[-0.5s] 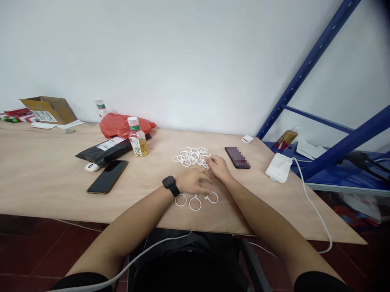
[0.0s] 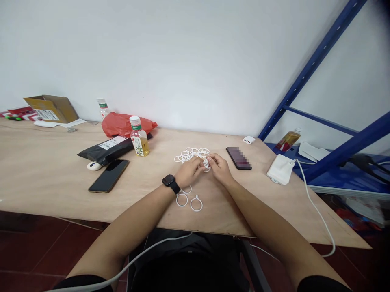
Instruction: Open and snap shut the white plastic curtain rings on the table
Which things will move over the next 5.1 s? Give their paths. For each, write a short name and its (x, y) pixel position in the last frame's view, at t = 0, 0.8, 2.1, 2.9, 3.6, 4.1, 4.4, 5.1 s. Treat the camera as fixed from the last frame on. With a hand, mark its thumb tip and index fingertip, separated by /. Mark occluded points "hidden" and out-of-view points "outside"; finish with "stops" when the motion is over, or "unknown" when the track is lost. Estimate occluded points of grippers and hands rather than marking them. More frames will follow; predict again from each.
white plastic curtain ring: (186, 189) (186, 189) (193, 180) (199, 165) (198, 166) hidden hidden hidden
white plastic curtain ring: (182, 200) (182, 200) (182, 200) (182, 200) (182, 200) (182, 200) (182, 200) (199, 168)
left hand: (205, 168)/(205, 169) (197, 165)/(204, 164) (195, 159)/(198, 157) (200, 160)/(200, 158) (195, 164)/(200, 163) (188, 158)/(192, 146) (188, 154)/(190, 148) (197, 161)/(200, 161)
right hand: (208, 158)/(205, 159) (201, 165)/(200, 167) (195, 176)/(194, 178) (202, 163)/(202, 163) (199, 165)/(198, 165) (202, 162)/(203, 158) (184, 186)/(186, 181) (200, 164)/(199, 165)

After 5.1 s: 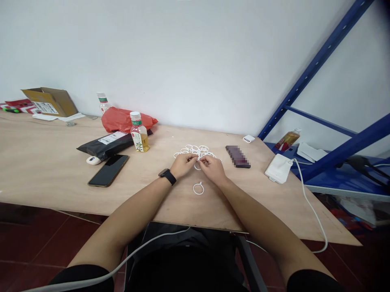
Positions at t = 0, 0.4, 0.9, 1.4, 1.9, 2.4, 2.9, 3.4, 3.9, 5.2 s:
white plastic curtain ring: (198, 189) (198, 189) (198, 189) (198, 189) (194, 176) (197, 170) (198, 167) (199, 167) (200, 166) hidden
left hand: (197, 158)/(200, 158) (195, 161)/(199, 158) (193, 160)/(198, 158) (202, 183)/(199, 180) (194, 174)/(195, 173) (197, 166)/(196, 166) (198, 165)/(196, 166) (197, 164)/(196, 167) (199, 164)/(197, 167) (197, 168)/(191, 148)
right hand: (200, 161)/(199, 162) (199, 162)/(197, 163) (198, 162)/(196, 164) (206, 155)/(205, 156) (200, 163)/(198, 164) (200, 165)/(195, 166) (202, 165)/(198, 165) (203, 164)/(198, 164) (203, 163)/(199, 163) (195, 157)/(199, 147)

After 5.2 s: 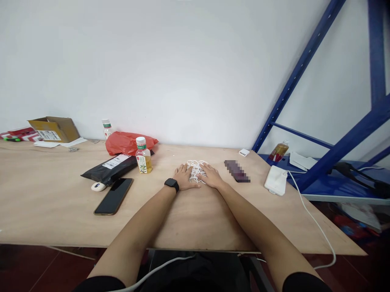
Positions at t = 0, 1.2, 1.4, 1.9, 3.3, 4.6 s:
white plastic curtain ring: hidden hidden hidden (203, 177) hidden (160, 190)
left hand: (200, 186)/(192, 166) (192, 171)/(185, 161) (194, 172)/(191, 165) (200, 173)/(200, 173) (174, 181)/(174, 179) (197, 177)/(199, 175)
right hand: (197, 175)/(199, 164) (198, 172)/(197, 169) (198, 170)/(197, 167) (201, 172)/(200, 173) (194, 182)/(191, 177) (200, 176)/(196, 175)

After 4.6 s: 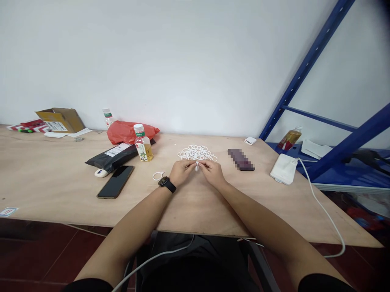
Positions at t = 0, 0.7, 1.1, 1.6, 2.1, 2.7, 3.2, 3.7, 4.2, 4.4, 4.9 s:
white plastic curtain ring: (197, 167) (197, 168) (188, 169) (175, 170) (162, 171) stops
white plastic curtain ring: hidden hidden hidden (206, 159) (193, 163) (196, 165) (190, 166) hidden hidden hidden hidden
white plastic curtain ring: hidden hidden hidden hidden hidden hidden hidden (211, 160) (194, 163) stops
left hand: (196, 164)/(199, 163) (195, 166)/(194, 167) (181, 169)/(182, 169) (175, 165)/(175, 162) (192, 159)/(194, 158) (197, 165)/(198, 165) (191, 163)/(193, 162) (183, 170)/(182, 172) (193, 160)/(193, 159) stops
right hand: (199, 164)/(195, 163) (198, 164)/(196, 164) (208, 162)/(208, 158) (208, 161)/(206, 160) (197, 167)/(193, 168) (199, 164)/(197, 165) (204, 159)/(202, 158) (212, 162)/(212, 162) (197, 168)/(193, 170) (196, 169)/(192, 171) (198, 168)/(195, 163)

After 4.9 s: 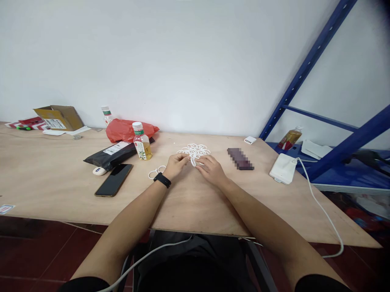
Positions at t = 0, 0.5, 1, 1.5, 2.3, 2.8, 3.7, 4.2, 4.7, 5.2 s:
white plastic curtain ring: (193, 161) (192, 161) (180, 174) hidden hidden hidden hidden hidden hidden hidden
white plastic curtain ring: hidden (202, 161) (203, 163) (195, 162) (195, 166) (194, 166) hidden hidden hidden hidden
left hand: (191, 157)/(191, 160) (190, 158)/(190, 159) (179, 169)/(180, 169) (189, 162)/(192, 160) (197, 165)/(195, 158) (194, 163)/(194, 160) (171, 167)/(171, 169) (192, 161)/(194, 157) (195, 164)/(196, 164) (194, 165)/(196, 167)
right hand: (198, 166)/(195, 162) (203, 161)/(200, 159) (203, 165)/(204, 166) (198, 163)/(198, 159) (197, 164)/(196, 163) (198, 164)/(195, 163) (203, 164)/(201, 160) (198, 164)/(196, 154) (196, 163)/(194, 163) (198, 164)/(195, 165)

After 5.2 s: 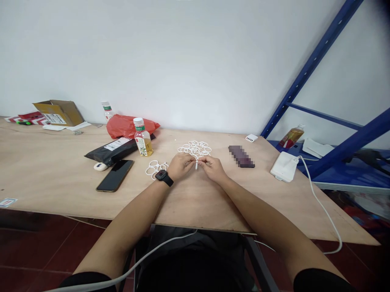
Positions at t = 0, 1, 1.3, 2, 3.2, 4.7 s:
left hand: (195, 162)/(196, 163) (175, 160)/(177, 161) (194, 157)/(194, 154) (197, 160)/(196, 160) (186, 168)/(187, 167) (194, 163)/(196, 160)
right hand: (198, 161)/(196, 162) (202, 161)/(201, 161) (200, 158)/(199, 158) (198, 160)/(196, 158) (207, 161)/(204, 156) (208, 153)/(207, 153)

